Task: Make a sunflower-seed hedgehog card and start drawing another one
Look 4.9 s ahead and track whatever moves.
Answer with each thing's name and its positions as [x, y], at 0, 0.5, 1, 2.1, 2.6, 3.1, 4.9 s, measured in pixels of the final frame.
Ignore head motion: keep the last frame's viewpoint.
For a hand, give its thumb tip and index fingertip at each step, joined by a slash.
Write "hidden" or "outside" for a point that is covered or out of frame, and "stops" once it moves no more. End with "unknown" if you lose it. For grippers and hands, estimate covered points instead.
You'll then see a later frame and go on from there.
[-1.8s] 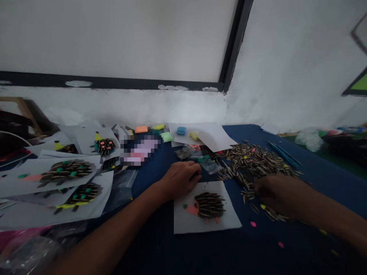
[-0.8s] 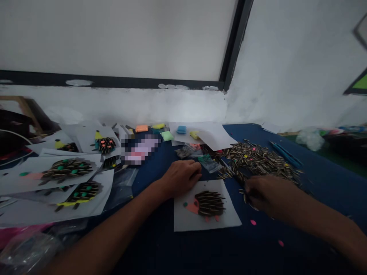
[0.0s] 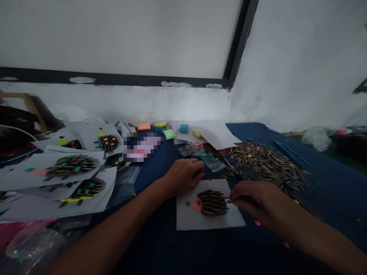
right hand: [236, 199]/[231, 207] [235, 200]/[230, 207] [234, 197]/[229, 206] [242, 191]/[243, 199] [280, 199]/[279, 204] unknown

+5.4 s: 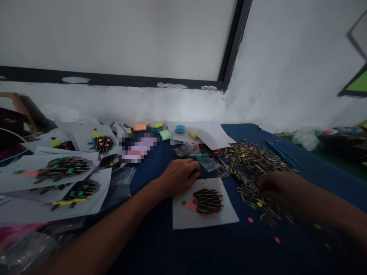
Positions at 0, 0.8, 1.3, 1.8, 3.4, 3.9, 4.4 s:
striped sunflower seed: hidden [251, 186] [232, 200] [224, 204] hidden hidden hidden
right hand: [267, 193]/[263, 197] [251, 185]/[257, 190] [235, 199]/[232, 204] [231, 201]/[229, 210] [239, 193]/[241, 201] [272, 198]/[270, 205] unknown

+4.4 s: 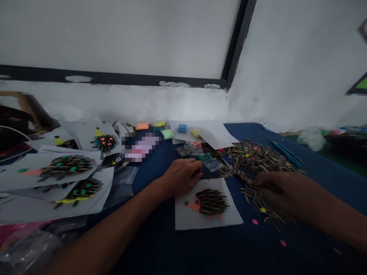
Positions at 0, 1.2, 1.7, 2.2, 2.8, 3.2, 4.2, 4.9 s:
striped sunflower seed: hidden hidden [241, 197] [238, 194] [226, 209] [223, 208] hidden hidden

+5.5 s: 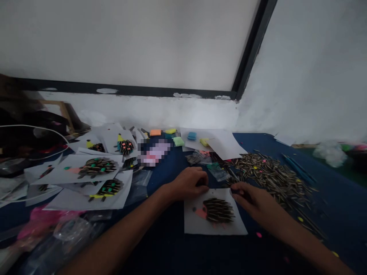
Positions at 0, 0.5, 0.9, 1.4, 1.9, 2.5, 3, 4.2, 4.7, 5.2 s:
white card with pink-faced seed hedgehog: [214, 211] [212, 207] [208, 204] [209, 203] [213, 203] [213, 208] [215, 205] stops
left hand: [206, 189]/[205, 187] [207, 185]/[207, 187] [208, 181]/[206, 185] [210, 180]/[206, 185] [208, 183]/[204, 187] [204, 186]/[203, 192] [202, 187]/[203, 190] [219, 165]/[217, 170] [217, 163]/[213, 169] [217, 161]/[215, 169]
right hand: [233, 194]/[231, 195] [228, 186]/[235, 193] [226, 187]/[233, 197] [226, 188]/[229, 201] [228, 187]/[227, 198] [226, 192]/[235, 204] [232, 182]/[228, 185] [231, 171]/[235, 175] [226, 175]/[224, 175] [226, 174]/[223, 176]

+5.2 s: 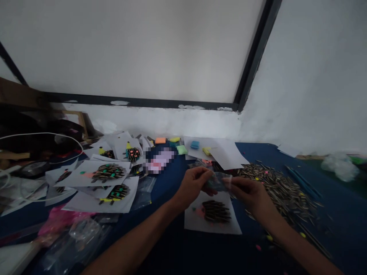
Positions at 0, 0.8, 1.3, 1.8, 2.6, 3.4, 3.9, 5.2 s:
left hand: [217, 171]/[215, 178] [217, 168]/[217, 177] [222, 181]/[218, 175] [226, 185]/[219, 186] [220, 183]/[218, 190] [219, 185]/[217, 185] [221, 181]/[216, 189] [222, 183]/[218, 187]
right hand: [225, 184]/[223, 186] [227, 185]/[221, 186] [229, 180]/[222, 176] [226, 183]/[221, 186] [222, 186]/[215, 184] [223, 187]/[216, 185] [220, 189]/[218, 189] [223, 187]/[223, 192]

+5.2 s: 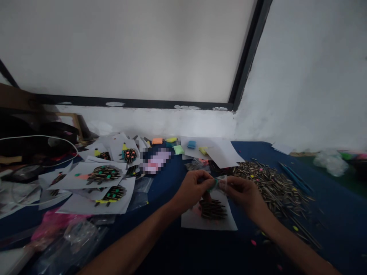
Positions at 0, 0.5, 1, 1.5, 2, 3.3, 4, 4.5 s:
left hand: [217, 180]/[214, 185] [216, 184]/[212, 186] [217, 180]/[215, 183] [215, 185]/[214, 184] [214, 185]/[218, 189] [216, 179]/[213, 184] [215, 177]/[215, 183] [217, 182]/[216, 176]
right hand: [218, 184]/[219, 189] [220, 185]/[215, 186] [218, 185]/[221, 195] [220, 181]/[219, 191] [216, 186]/[217, 193] [218, 186]/[214, 187] [219, 185]/[222, 187] [221, 184]/[215, 178]

